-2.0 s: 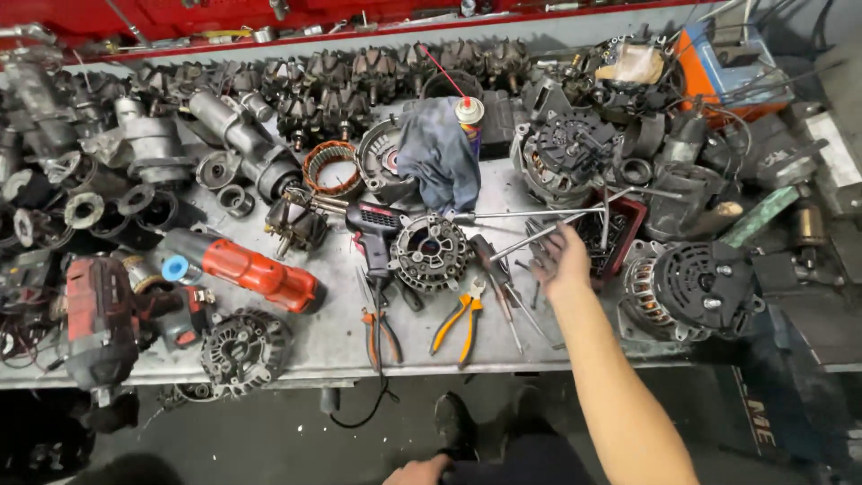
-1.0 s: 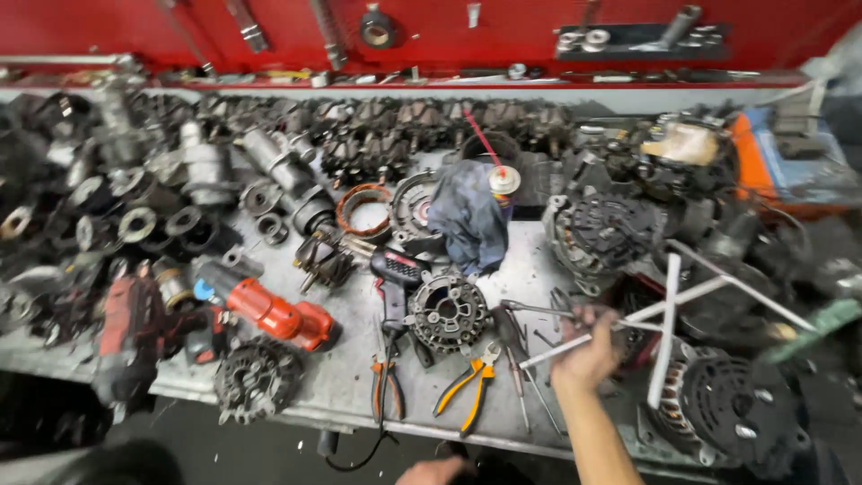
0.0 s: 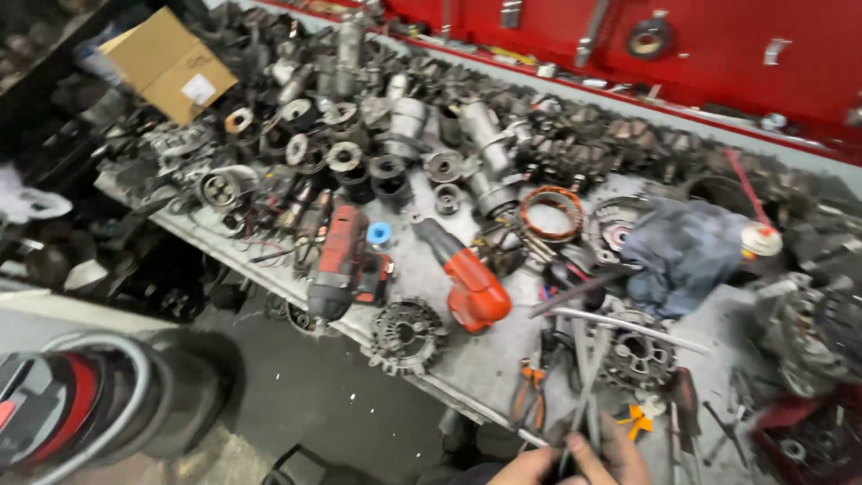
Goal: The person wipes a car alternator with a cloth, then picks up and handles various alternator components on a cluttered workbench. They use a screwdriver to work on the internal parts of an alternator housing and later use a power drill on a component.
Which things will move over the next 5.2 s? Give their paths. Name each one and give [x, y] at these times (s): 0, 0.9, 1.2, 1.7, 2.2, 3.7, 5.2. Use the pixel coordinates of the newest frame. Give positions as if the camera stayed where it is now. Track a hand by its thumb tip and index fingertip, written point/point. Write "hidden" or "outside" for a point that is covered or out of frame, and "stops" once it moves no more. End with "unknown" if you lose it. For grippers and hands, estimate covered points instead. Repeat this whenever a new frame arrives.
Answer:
pair of steel T-handle wrenches: [587, 370] [618, 359] [617, 290] [597, 236] [580, 225] stops
orange cordless drill: [465, 276] [473, 250] [464, 223] [446, 171] [455, 178] hidden hidden
slotted silver alternator end housing: [407, 337] [407, 337] [407, 337] [407, 337] [407, 337] [546, 457] outside
left hand: [573, 474]/[580, 449] [440, 261]/[440, 226] [443, 248]/[422, 217] [445, 201]/[407, 178] [457, 207]/[419, 188] unknown
right hand: [577, 441]/[581, 417] [615, 431]/[619, 410] [612, 344]/[622, 328] [592, 252]/[599, 248] [567, 253]/[593, 240] outside outside

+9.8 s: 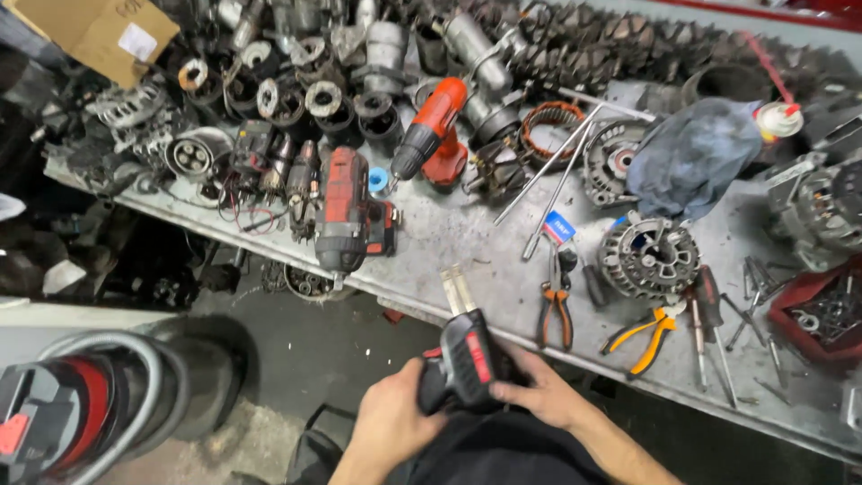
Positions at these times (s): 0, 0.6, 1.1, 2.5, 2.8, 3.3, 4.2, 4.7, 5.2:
black corded soldering gun: [469, 358] [345, 383] [391, 298] [453, 341] [460, 351] hidden hidden hidden hidden
left hand: [440, 416]/[421, 380] [356, 426]/[331, 409] [417, 317]/[400, 319] [460, 357]/[453, 366] [461, 370]/[449, 367] [503, 326]/[503, 308] [492, 337]/[485, 319] [471, 348]/[462, 332] [471, 328]/[463, 320]
right hand: [497, 385]/[498, 334] [463, 397]/[454, 381] [609, 374]/[602, 380] outside outside outside outside [620, 471]/[630, 460] [578, 277]/[589, 267]

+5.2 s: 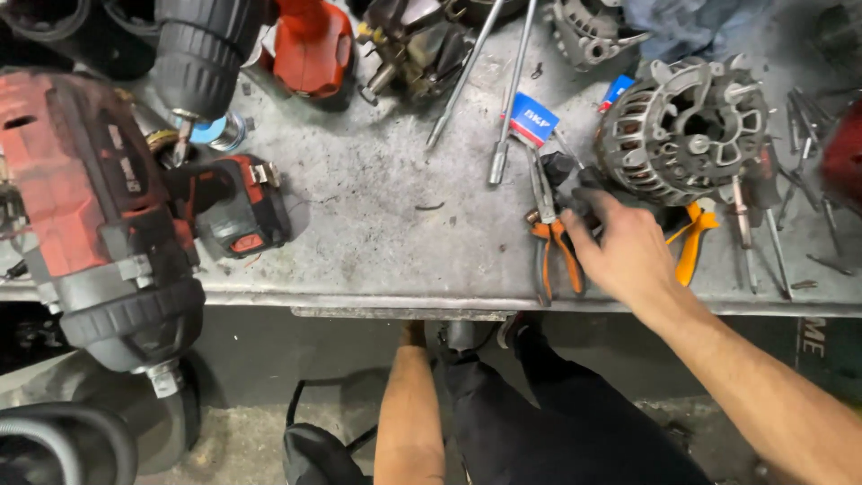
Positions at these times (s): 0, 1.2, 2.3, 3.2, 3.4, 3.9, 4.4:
small copper and black slip ring: hidden [564, 455] [639, 473] outside outside outside outside
left hand: [429, 284]/[418, 275] outside outside outside/[662, 482] outside/[666, 483] outside [581, 383]/[565, 361]
right hand: [571, 220]/[582, 197] outside/[638, 475] outside/[648, 474] outside outside outside outside

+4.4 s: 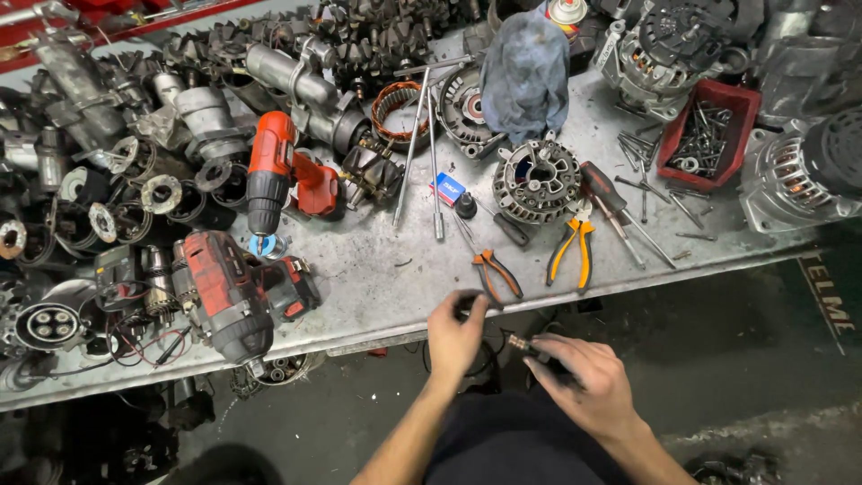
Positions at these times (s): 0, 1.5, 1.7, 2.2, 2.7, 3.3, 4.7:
blue-grey cloth: [525, 77] [525, 77] [525, 77] [525, 77] [525, 77] [543, 55] [432, 1]
small copper and black slip ring: [523, 345] [454, 198] [454, 193] [444, 180] [438, 172] stops
small blue SKF box: [448, 189] [448, 189] [448, 189] [427, 150] stops
small black-handled screwdriver: [510, 229] [510, 229] [510, 229] [510, 229] [523, 219] [552, 179] [552, 179]
left hand: [483, 297]/[480, 294] [473, 265]/[467, 245] [484, 237]/[483, 208] [467, 190]/[454, 170] [540, 238]/[506, 198] [533, 131]/[531, 132] [634, 294]/[620, 221]
right hand: [531, 364]/[539, 343] [492, 311]/[503, 279] [531, 339]/[534, 324] [569, 370]/[570, 359] [554, 351]/[555, 341] [596, 378]/[596, 370] [649, 230]/[673, 198]

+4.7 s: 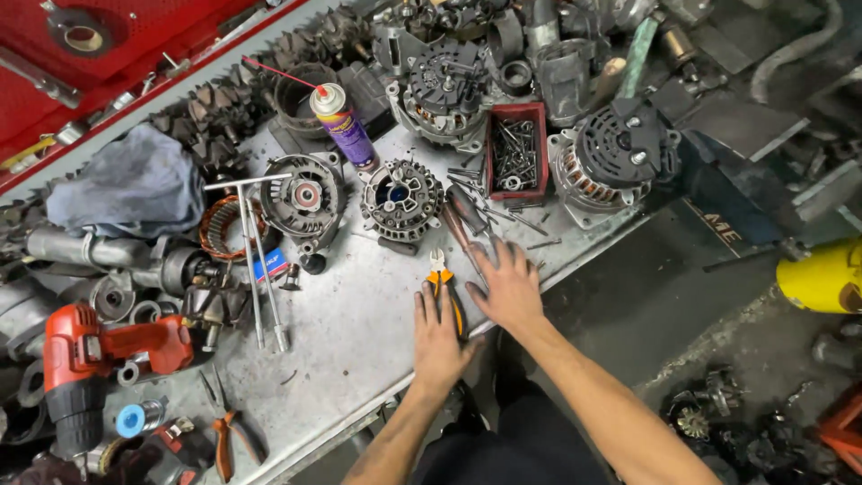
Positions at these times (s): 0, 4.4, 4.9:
right hand: [471, 284]/[476, 246] outside outside

